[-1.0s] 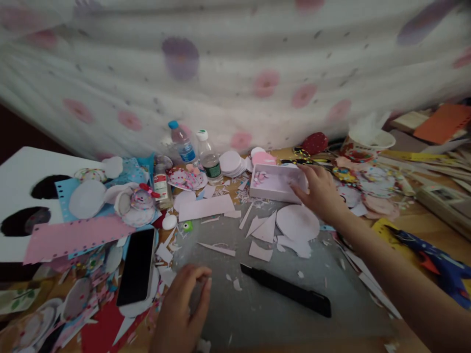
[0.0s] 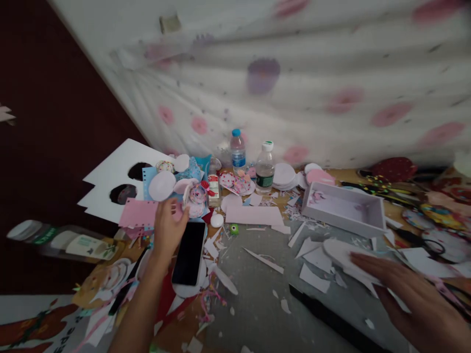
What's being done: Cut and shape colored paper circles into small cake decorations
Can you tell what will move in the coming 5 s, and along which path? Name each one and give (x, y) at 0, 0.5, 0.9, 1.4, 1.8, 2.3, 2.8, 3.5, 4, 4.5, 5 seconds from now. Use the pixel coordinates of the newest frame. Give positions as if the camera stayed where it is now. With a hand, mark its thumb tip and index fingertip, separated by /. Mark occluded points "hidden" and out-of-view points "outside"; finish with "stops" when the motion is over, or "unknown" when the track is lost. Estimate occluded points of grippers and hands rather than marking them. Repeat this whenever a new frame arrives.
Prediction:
thin bunch of white paper circles: (353, 261) (387, 294) (342, 267) (335, 175) hidden hidden hidden hidden hidden hidden hidden
white paper circle: (162, 185) (165, 184) (236, 211) hidden hidden hidden hidden hidden hidden hidden hidden
thick stack of white paper circles: (285, 176) (285, 176) (285, 176) (285, 176) (284, 169) (295, 183) (290, 213) (282, 220) (270, 188) (300, 169) (291, 172)
left hand: (186, 209)/(179, 201) (167, 196)/(166, 185) (223, 218)/(221, 212) (285, 185)/(287, 188) (282, 174)/(284, 175) (285, 175)/(287, 179) (286, 228)/(281, 195) (281, 232)/(275, 201) (282, 189)/(268, 176) (288, 171)/(280, 170) (298, 183)/(293, 177)
right hand: (371, 290)/(356, 259) (406, 327)/(407, 291) (371, 279)/(358, 260) (345, 165)/(352, 149) (285, 157)/(285, 157) (298, 184)/(293, 173) (308, 226)/(289, 198) (293, 175)/(291, 169) (291, 178)/(277, 172) (308, 166)/(304, 166) (294, 164)/(291, 167)

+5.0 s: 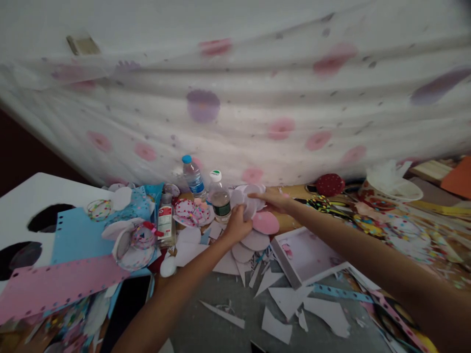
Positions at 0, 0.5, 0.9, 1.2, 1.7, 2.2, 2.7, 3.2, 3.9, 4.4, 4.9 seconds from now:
thick stack of white paper circles: (247, 200) (262, 194) (234, 319) (217, 342) (209, 341) (226, 331) (227, 346) (220, 345) (237, 344) (259, 271) (238, 267)
pink paper circle: (266, 223) (266, 223) (266, 223) (266, 223) (273, 228) (253, 301) outside outside (213, 348) (241, 242) (221, 256)
white paper circle: (255, 239) (255, 239) (255, 239) (255, 239) (255, 239) (253, 241) (251, 242) (264, 250) outside hidden hidden
left hand: (254, 212)/(250, 205) (240, 223)/(232, 206) outside/(215, 296) outside/(200, 307) outside/(185, 324) (217, 337)/(204, 311) outside/(210, 332) (202, 350)/(200, 328) (220, 346)/(214, 314) (224, 293)/(216, 265) (237, 280)/(214, 261)
right hand: (250, 192)/(248, 194) (263, 193)/(267, 181) outside/(240, 287) outside/(221, 325) (268, 215)/(269, 208) (255, 262)/(253, 255) (247, 255)/(244, 252) (261, 243)/(276, 242) (238, 303)/(245, 288) (256, 222)/(252, 230) (232, 255)/(236, 243)

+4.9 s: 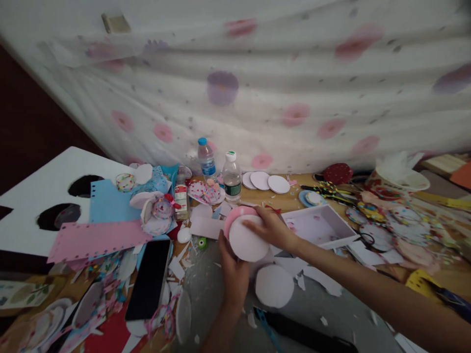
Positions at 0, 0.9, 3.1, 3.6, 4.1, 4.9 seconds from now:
thick stack of white paper circles: (246, 235) (231, 286) hidden hidden (253, 231) (261, 175)
pink paper circle: (237, 217) (230, 294) hidden hidden hidden hidden
few overlapping white paper circles: (265, 181) (265, 181) (248, 180) (258, 184) (268, 188) hidden
left hand: (246, 242)/(225, 229) (238, 300)/(216, 262) unknown
right hand: (243, 222)/(246, 215) (245, 305)/(231, 263) (251, 183)/(253, 177) (254, 182)/(257, 175) (260, 232)/(254, 207) (262, 167)/(263, 165)

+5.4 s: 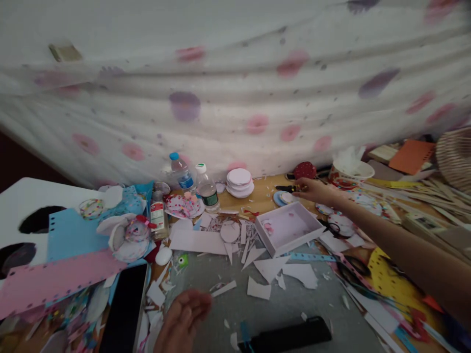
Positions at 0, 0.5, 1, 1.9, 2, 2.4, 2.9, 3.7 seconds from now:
black utility knife: (287, 336) (287, 336) (280, 343) (315, 348) (315, 331) (294, 342) outside outside
blue and white paper cake decoration: (285, 198) (252, 238) (212, 350) (231, 344) (229, 341) (219, 318) (223, 317) (223, 342)
left hand: (189, 303)/(193, 296) (240, 333)/(198, 256) outside/(207, 335) outside outside/(225, 350) outside (228, 345)/(205, 313) outside/(214, 327)
right hand: (293, 192)/(294, 186) (293, 224)/(282, 207) (282, 347)/(268, 320) outside/(294, 336) outside/(299, 328) outside/(288, 328) outside/(292, 352) outside

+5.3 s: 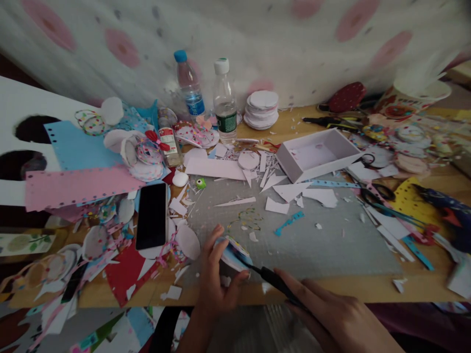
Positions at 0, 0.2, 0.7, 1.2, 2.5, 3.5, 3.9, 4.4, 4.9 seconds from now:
black utility knife: (281, 284) (280, 283) (305, 248) (345, 254) stops
blue and white paper cake decoration: (235, 255) (236, 255) (229, 249) (259, 272) (277, 278) (283, 313) (272, 274) (269, 289) (274, 308)
left hand: (242, 270)/(228, 242) (243, 270)/(230, 243) (232, 260)/(218, 235) (265, 293)/(248, 260) (281, 304)/(268, 250) (262, 329)/(276, 279) (276, 296)/(271, 250) (267, 289)/(280, 276) (268, 301)/(283, 295)
right hand: (302, 299)/(276, 271) (294, 299)/(271, 266) (315, 261)/(301, 236) (273, 270)/(258, 259) (284, 274)/(279, 268) (311, 261)/(286, 264) (287, 279)/(279, 271) (281, 289)/(284, 284) (286, 302)/(291, 291)

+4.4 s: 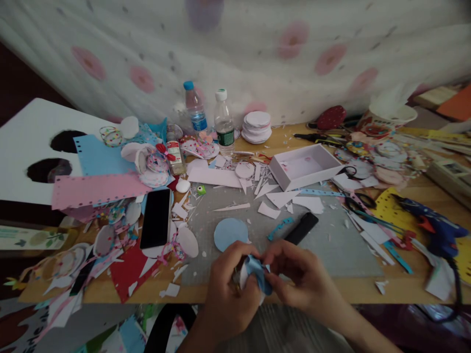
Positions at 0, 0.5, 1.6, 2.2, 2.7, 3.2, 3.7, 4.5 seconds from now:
blue and white paper cake decoration: (254, 275) (257, 291) (259, 300) (253, 283) (243, 270) (230, 268) (240, 261) (256, 266)
left hand: (252, 275)/(262, 263) (253, 285)/(265, 279) (253, 292)/(267, 284) (255, 284)/(258, 263) (251, 276)/(252, 277) (245, 275)/(249, 273) (256, 249)/(255, 267) (274, 251)/(264, 277)
right hand: (263, 275)/(266, 271) (267, 285)/(273, 277) (268, 283)/(287, 292) (260, 267)/(281, 282) (252, 273)/(265, 289) (274, 266)/(276, 274) (265, 256)/(270, 259) (283, 259)/(285, 271)

